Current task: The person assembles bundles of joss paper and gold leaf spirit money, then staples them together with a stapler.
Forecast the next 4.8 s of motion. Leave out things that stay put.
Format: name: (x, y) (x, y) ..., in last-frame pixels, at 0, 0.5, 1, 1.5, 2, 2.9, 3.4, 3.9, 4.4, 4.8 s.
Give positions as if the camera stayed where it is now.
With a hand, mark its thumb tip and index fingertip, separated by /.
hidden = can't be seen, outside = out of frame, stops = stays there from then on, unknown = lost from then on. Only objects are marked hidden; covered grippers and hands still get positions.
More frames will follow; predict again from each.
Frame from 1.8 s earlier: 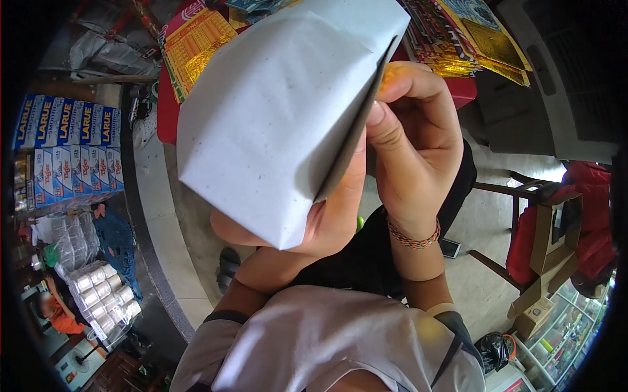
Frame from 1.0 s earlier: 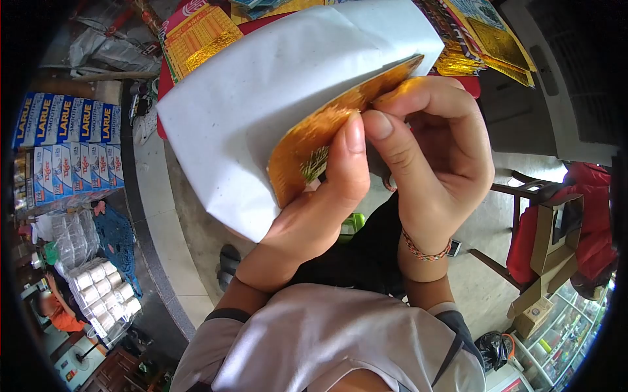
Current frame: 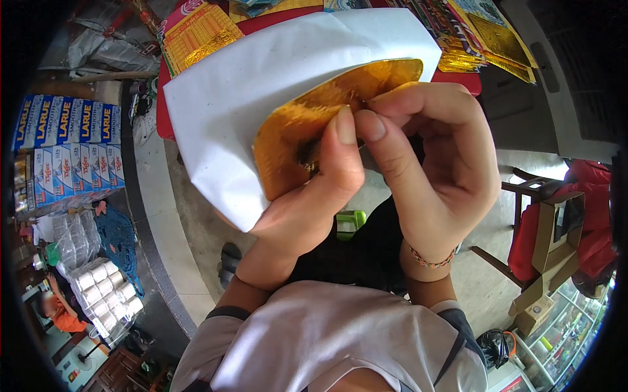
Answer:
white joss paper bundle with gold foil: (294, 108) (309, 101) (333, 136) (331, 235) (372, 275) (375, 282) (364, 279) (376, 288) stops
left hand: (366, 125)/(349, 80) (258, 105)/(247, 60) (326, 256)/(290, 163) (292, 221)/(268, 196) (353, 260)/(329, 237) (360, 267)/(355, 257) (344, 261)/(350, 252) (363, 263)/(376, 245) (367, 264)/(384, 247) (363, 257)/(381, 248)
right hand: (367, 123)/(392, 96) (359, 164)/(401, 114) (426, 143)/(451, 120) (381, 221)/(461, 237) (419, 277)/(481, 243) (432, 282)/(469, 241) (439, 229)/(443, 183) (415, 242)/(408, 225) (415, 225)/(407, 232) (412, 230)/(402, 225)

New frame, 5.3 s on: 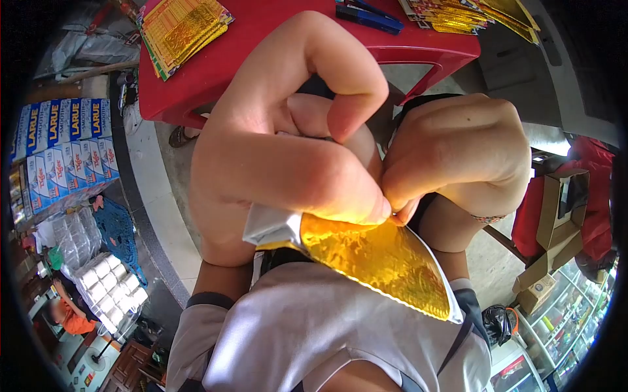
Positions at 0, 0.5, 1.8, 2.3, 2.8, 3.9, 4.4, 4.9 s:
white joss paper bundle with gold foil: (368, 255) (355, 244) (386, 174) (315, 97) (350, 87) (385, 111) (392, 119) (389, 128)
left hand: (379, 191)/(397, 194) (326, 181)/(311, 128) (341, 158)/(278, 34) (156, 157)/(319, 50) (293, 128)/(297, 44) (358, 160)/(334, 92) (365, 157)/(332, 93) (366, 149)/(340, 102)
right hand: (409, 202)/(396, 184) (432, 155)/(421, 160) (392, 213)/(394, 179) (371, 74)/(389, 61) (429, 31)/(448, 6) (408, 143)/(437, 90) (398, 152)/(429, 94) (403, 151)/(431, 107)

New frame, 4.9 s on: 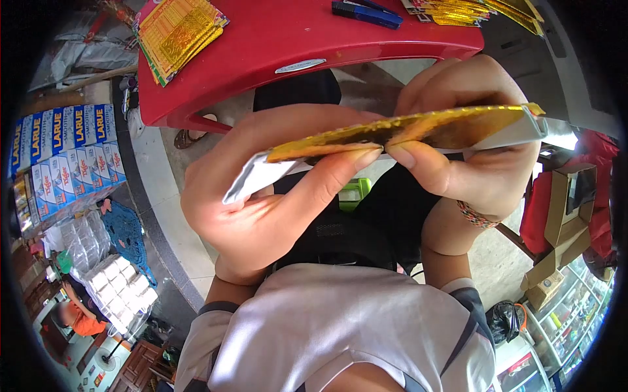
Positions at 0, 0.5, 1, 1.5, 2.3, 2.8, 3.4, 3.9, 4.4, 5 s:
white joss paper bundle with gold foil: (383, 135) (385, 137) (398, 164) (375, 113) (169, 85) (284, 25) outside stops
pink patterned joss paper bundle: (512, 8) (512, 8) (512, 8) (512, 8) (512, 8) hidden hidden outside outside outside
left hand: (361, 155)/(329, 108) (368, 151)/(335, 105) (384, 169)/(370, 132) (367, 147)/(311, 55) unknown
right hand: (401, 156)/(431, 108) (400, 151)/(433, 108) (421, 171)/(443, 126) (407, 136)/(448, 54) (504, 18)/outside (507, 17)/(506, 2) unknown

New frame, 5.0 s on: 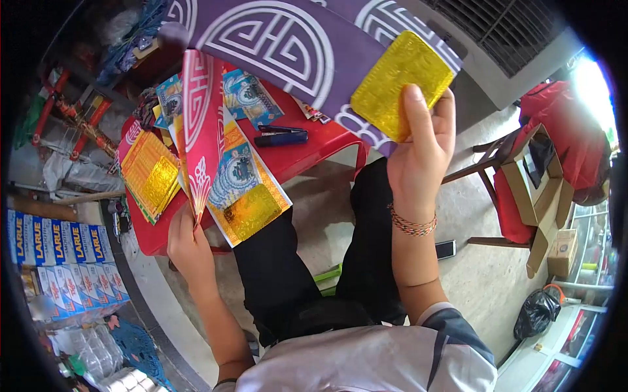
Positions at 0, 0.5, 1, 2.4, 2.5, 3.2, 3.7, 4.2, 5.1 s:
pink patterned joss paper bundle: (201, 132) (253, 178) hidden (236, 198) (242, 211) (206, 188) (226, 198) (229, 197) (237, 200)
purple patterned joss paper bundle: (319, 59) (342, 88) (291, 130) outside (305, 27) (305, 72) stops
left hand: (193, 223)/(186, 204) (207, 216)/(202, 205) (203, 219)/(194, 208) (162, 234)/(152, 216) (156, 235)/(149, 217) (221, 207)/(203, 185) (238, 220)/(222, 200) (242, 220)/(228, 207) (247, 224)/(236, 210)
right hand: (419, 93)/(417, 72) (406, 116)/(433, 76) (423, 161)/(432, 81) (378, 45)/(374, 31) (362, 50)/(349, 41) (268, 180)/(264, 169) (257, 215)/(253, 200) (263, 213)/(259, 198) (269, 219)/(264, 200)

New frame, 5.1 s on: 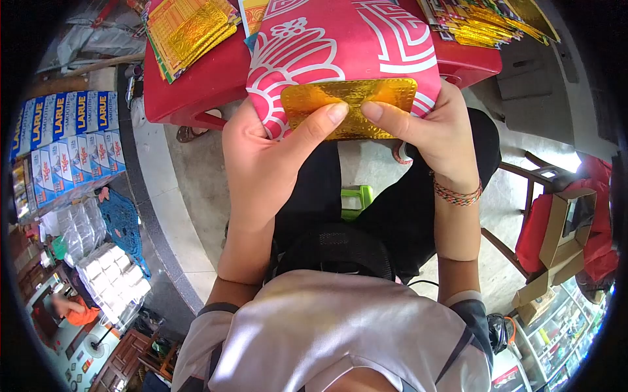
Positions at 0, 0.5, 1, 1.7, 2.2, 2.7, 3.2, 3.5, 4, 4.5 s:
white joss paper bundle with gold foil: (252, 15) (252, 15) (252, 15) (252, 15) (252, 15) (252, 15) (252, 15) (286, 29) (290, 35) (282, 49)
pink patterned joss paper bundle: (341, 64) (349, 71) (352, 75) (349, 76) (347, 71) (343, 56) hidden hidden outside outside
left hand: (337, 108)/(324, 80) (346, 122)/(332, 87) (351, 126)/(338, 89) (346, 120)/(331, 89) (344, 113)/(323, 82) (336, 108)/(302, 57) (316, 107)/(284, 44) (271, 108)/(258, 80) (298, 133)/(295, 91) (271, 118)/(269, 98)
right hand: (370, 114)/(366, 84) (379, 127)/(375, 86) (383, 127)/(381, 87) (376, 127)/(374, 93) (371, 121)/(371, 86) (350, 115)/(351, 59) unknown

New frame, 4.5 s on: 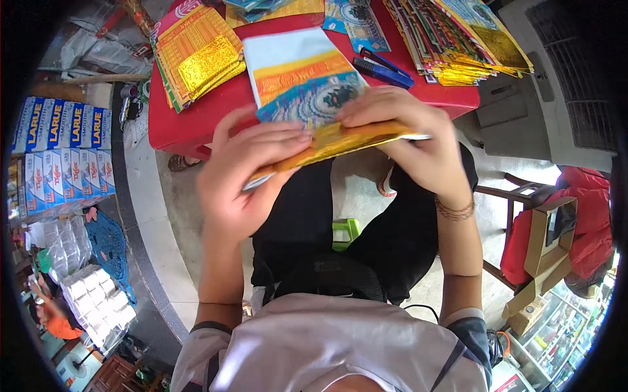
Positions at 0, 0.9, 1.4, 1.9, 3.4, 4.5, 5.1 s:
white joss paper bundle with gold foil: (314, 106) (462, 214) (503, 320) (498, 289) (464, 223) (308, 144) (318, 92)
blue stapler: (383, 69) (383, 69) (383, 69) (383, 69) (383, 69) (377, 68) (386, 93)
right hand: (369, 138)/(357, 119) (471, 226)/(496, 159) (507, 304)/(504, 216) (470, 270)/(499, 212) (456, 212)/(487, 183) (385, 80)/(394, 63) (386, 78)/(394, 53)

